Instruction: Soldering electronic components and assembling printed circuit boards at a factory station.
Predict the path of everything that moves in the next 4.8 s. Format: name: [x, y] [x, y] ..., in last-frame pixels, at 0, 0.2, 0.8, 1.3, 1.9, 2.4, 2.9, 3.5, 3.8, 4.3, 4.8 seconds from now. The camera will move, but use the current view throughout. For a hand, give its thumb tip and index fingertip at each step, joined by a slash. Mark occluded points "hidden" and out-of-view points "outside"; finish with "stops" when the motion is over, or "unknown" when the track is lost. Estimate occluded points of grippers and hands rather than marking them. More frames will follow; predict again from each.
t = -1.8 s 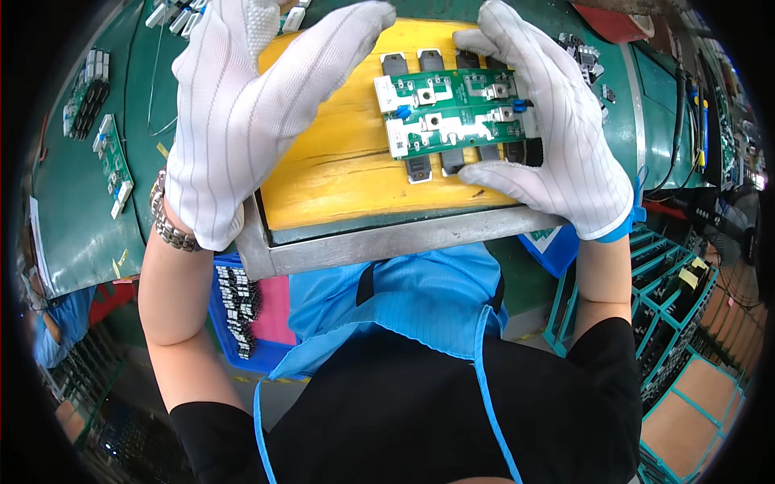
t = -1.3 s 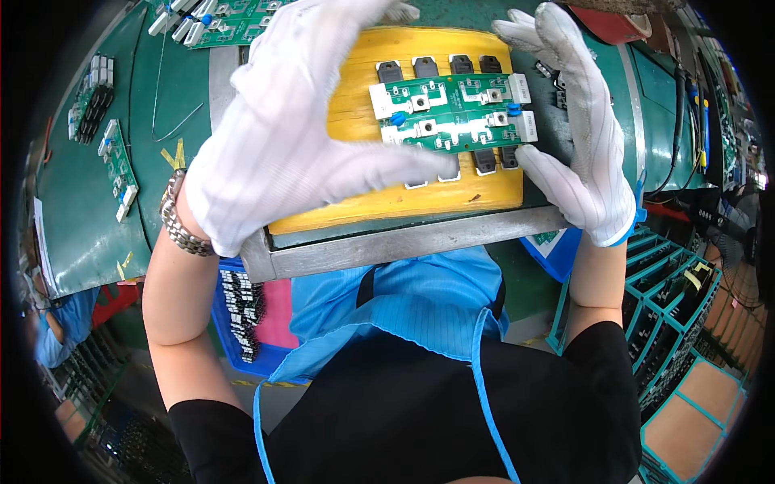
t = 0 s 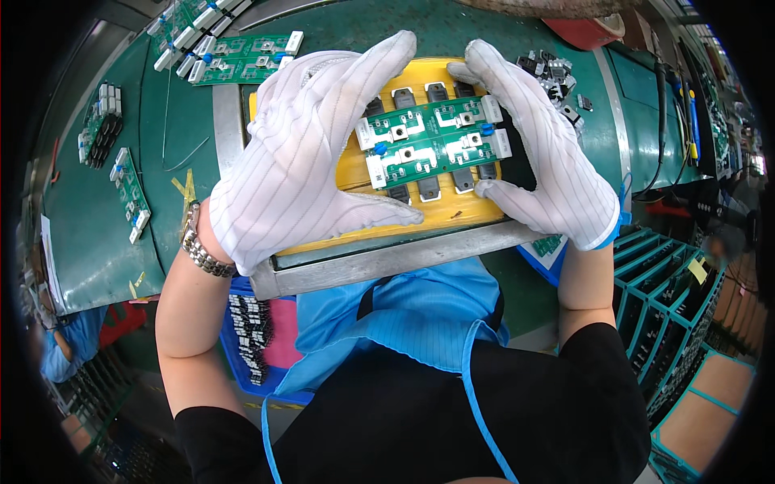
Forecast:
soldering iron with black handle: [661, 97] [661, 97] [661, 97] [661, 97] [661, 97] [661, 97] [661, 97] [661, 97] [661, 97] [666, 96] [696, 141]
long thin silver solder wire: [167, 111] [167, 111] [167, 111] [167, 111] [167, 111] [167, 111] [146, 170] [363, 21] [349, 59] [339, 92] [366, 79]
left hand: [385, 202]/[406, 51] [397, 205]/[426, 51] unknown
right hand: [485, 178]/[478, 58] [487, 177]/[475, 58] [488, 171]/[478, 56] [488, 174]/[480, 56] [466, 185]/[477, 52] [458, 173]/[469, 56] [536, 131]/[561, 22] [424, 300]/[457, 277] [638, 167]/[613, 150] [684, 113]/[676, 107] [714, 128]/[704, 123]

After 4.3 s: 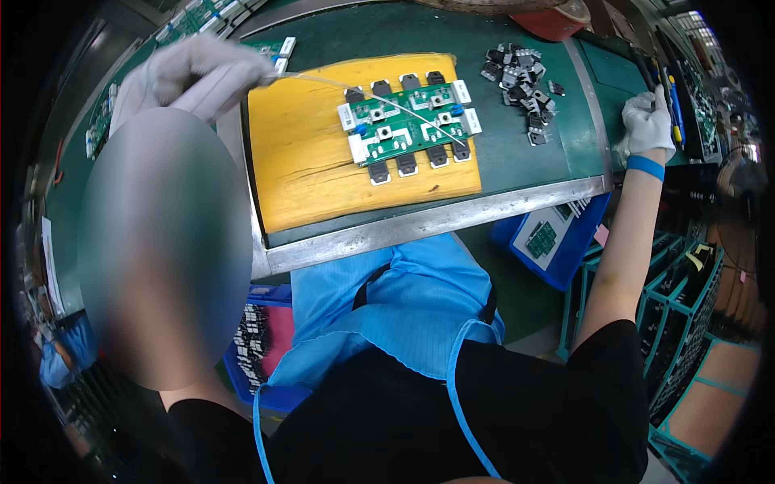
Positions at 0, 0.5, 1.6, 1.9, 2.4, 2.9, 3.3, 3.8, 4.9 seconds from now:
soldering iron with black handle: [649, 87] [680, 126] [582, 202] [566, 199] [553, 197] [548, 198] [544, 201] [556, 205] [563, 204]
long thin silver solder wire: [333, 85] [357, 75] [383, 101] [386, 107] [392, 116] [395, 126] [398, 121] [392, 128] [400, 132]
left hand: [255, 68]/[262, 71] [279, 82]/[293, 80] [306, 114]/[310, 103] [309, 119]/[315, 105] [313, 126]/[323, 112] [316, 145]/[329, 128] [320, 138]/[332, 118] [324, 141]/[335, 124] [331, 140]/[343, 127]
right hand: [667, 101]/[659, 97] [696, 110]/[686, 107] [608, 216]/[604, 191] [578, 222]/[586, 192] [553, 223]/[577, 196] [542, 226]/[572, 196] [544, 237]/[556, 203] [551, 246]/[563, 209] [574, 221]/[575, 200]

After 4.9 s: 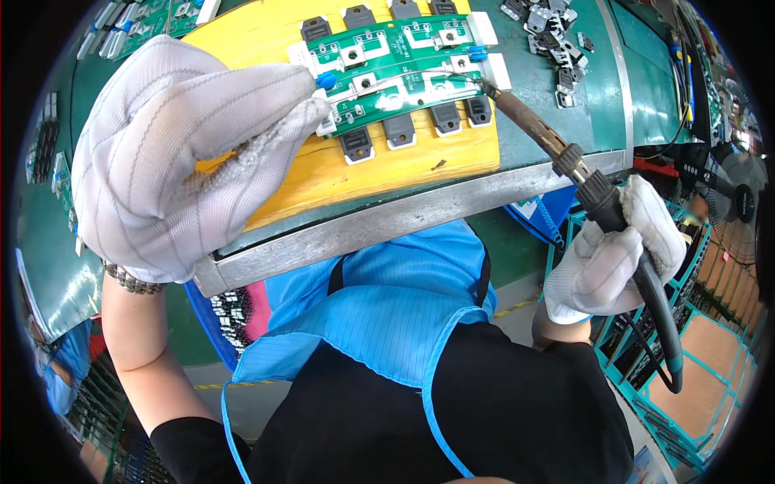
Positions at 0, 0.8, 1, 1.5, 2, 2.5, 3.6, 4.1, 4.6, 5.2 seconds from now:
soldering iron with black handle: [597, 194] [586, 192] [585, 194] [603, 202] [586, 185] [616, 193] [613, 188] [614, 178] [565, 133] [557, 124]
long thin silver solder wire: [375, 83] [378, 94] [377, 94] [368, 85] [382, 100] [431, 236] [336, 74] [323, 65] [404, 222] [402, 223]
left hand: [268, 111]/[280, 93] [272, 124]/[293, 100] [272, 124]/[291, 102] [269, 118]/[282, 98] [274, 130]/[301, 104] [347, 210]/[374, 180] [229, 103]/[236, 87] [244, 80]/[269, 56] [321, 215]/[333, 190] [318, 208]/[359, 168]
right hand: [616, 227]/[609, 188] [594, 231]/[604, 192] [594, 231]/[610, 192] [618, 241]/[607, 201] [599, 214]/[597, 177] [645, 229]/[640, 176] [650, 221]/[629, 174] [651, 234]/[635, 178] [497, 194]/[513, 146] [480, 169]/[481, 149]

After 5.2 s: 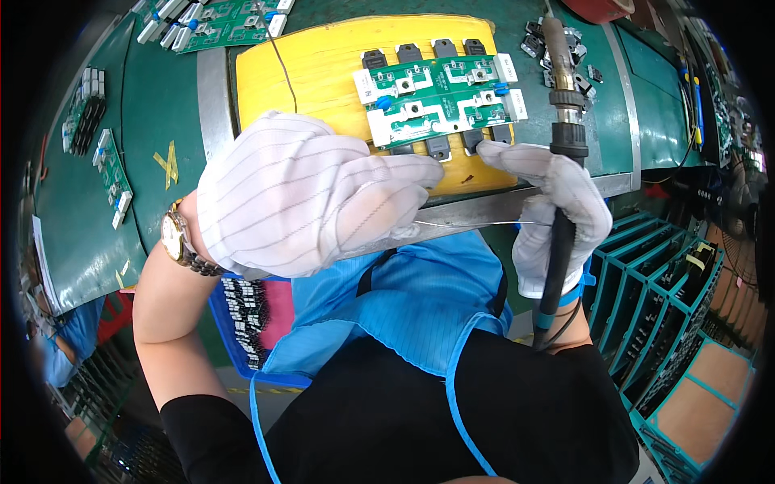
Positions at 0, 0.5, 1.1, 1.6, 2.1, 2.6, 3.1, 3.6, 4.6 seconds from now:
soldering iron with black handle: [568, 148] [612, 189] [585, 181] [587, 181] [581, 185] [581, 189] [578, 189] [576, 192] [567, 189]
long thin silver solder wire: [438, 225] [414, 93] [411, 113] [411, 101] [413, 115] [421, 125] [412, 119] [422, 127] [399, 128]
left hand: [366, 208]/[407, 176] [329, 102]/[344, 86] [337, 115]/[355, 100] [334, 111]/[353, 100] [336, 118]/[357, 104] [348, 127]/[369, 114] [336, 125]/[366, 108] [340, 132]/[369, 116] [319, 133]/[349, 116]
right hand: [504, 185]/[506, 167] [642, 200]/[623, 170] [607, 183]/[602, 165] [607, 184]/[599, 164] [601, 190]/[599, 176] [601, 195]/[601, 179] [601, 194]/[603, 177] [591, 199]/[595, 183] [589, 196]/[595, 174]

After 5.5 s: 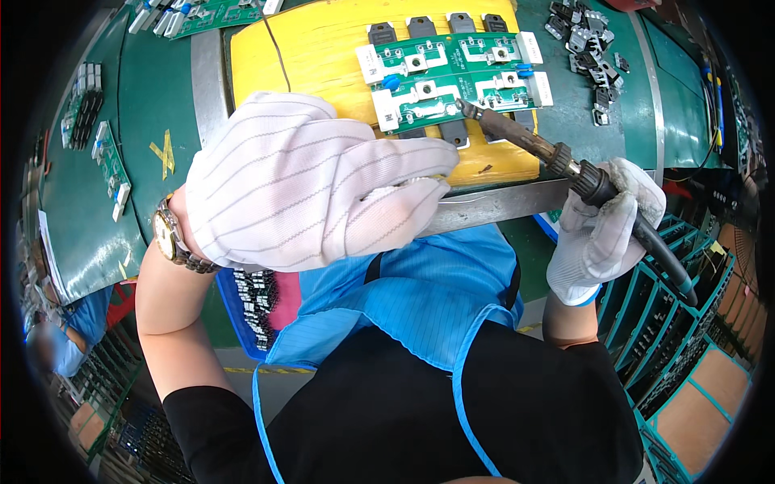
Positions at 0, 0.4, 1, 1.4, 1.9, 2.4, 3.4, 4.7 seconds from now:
soldering iron with black handle: [591, 183] [606, 182] [587, 187] [586, 186] [581, 185] [582, 186] [569, 189] [562, 194]
long thin silver solder wire: [448, 201] [445, 203] [414, 112] [424, 113] [406, 112] [386, 61] [396, 118] [390, 119]
left hand: [393, 193]/[418, 177] [364, 197]/[397, 180] [336, 122]/[378, 90] [338, 121]/[384, 97] [311, 115]/[371, 82] [315, 73]/[350, 36] [330, 122]/[373, 87] [311, 127]/[372, 93]
right hand: [613, 191]/[622, 171] [625, 191]/[617, 170] [608, 200]/[615, 176] [609, 202]/[615, 176] [599, 199]/[612, 175] [607, 203]/[613, 176] [581, 210]/[595, 175] [569, 235]/[580, 175]

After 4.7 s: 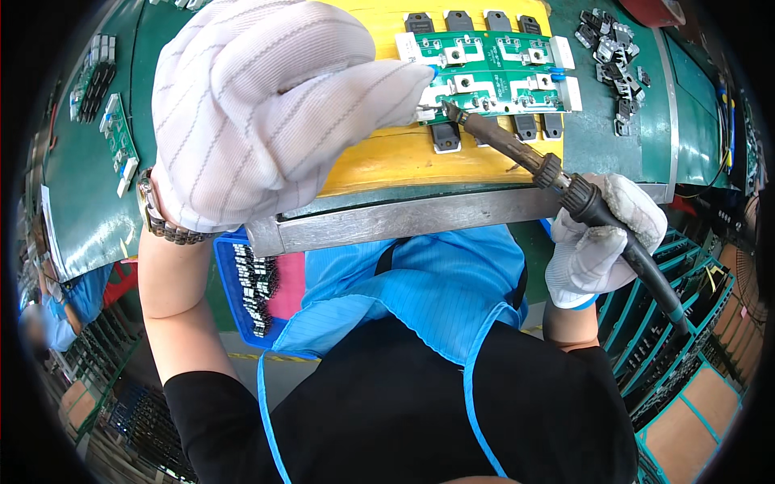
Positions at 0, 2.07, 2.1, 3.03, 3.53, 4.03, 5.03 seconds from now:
soldering iron with black handle: [584, 200] [555, 216] [554, 218] [553, 218] [550, 219] [600, 227] [596, 120]
long thin silver solder wire: [426, 108] [440, 111] [438, 112] [441, 111] hidden hidden outside
green circuit board with black transistors: [489, 75] [489, 75] [489, 75] [489, 75] [489, 75] [489, 75] [493, 47]
left hand: [342, 107]/[412, 79] [380, 88]/[383, 68] [382, 82]/[388, 63] [402, 64]/[435, 52] [402, 91]/[438, 87] outside outside
right hand: [590, 240]/[601, 183] [538, 278]/[563, 213] [537, 275]/[562, 212] [516, 286]/[563, 222] [523, 258]/[554, 217] [581, 260]/[590, 235] [535, 139]/[573, 122]

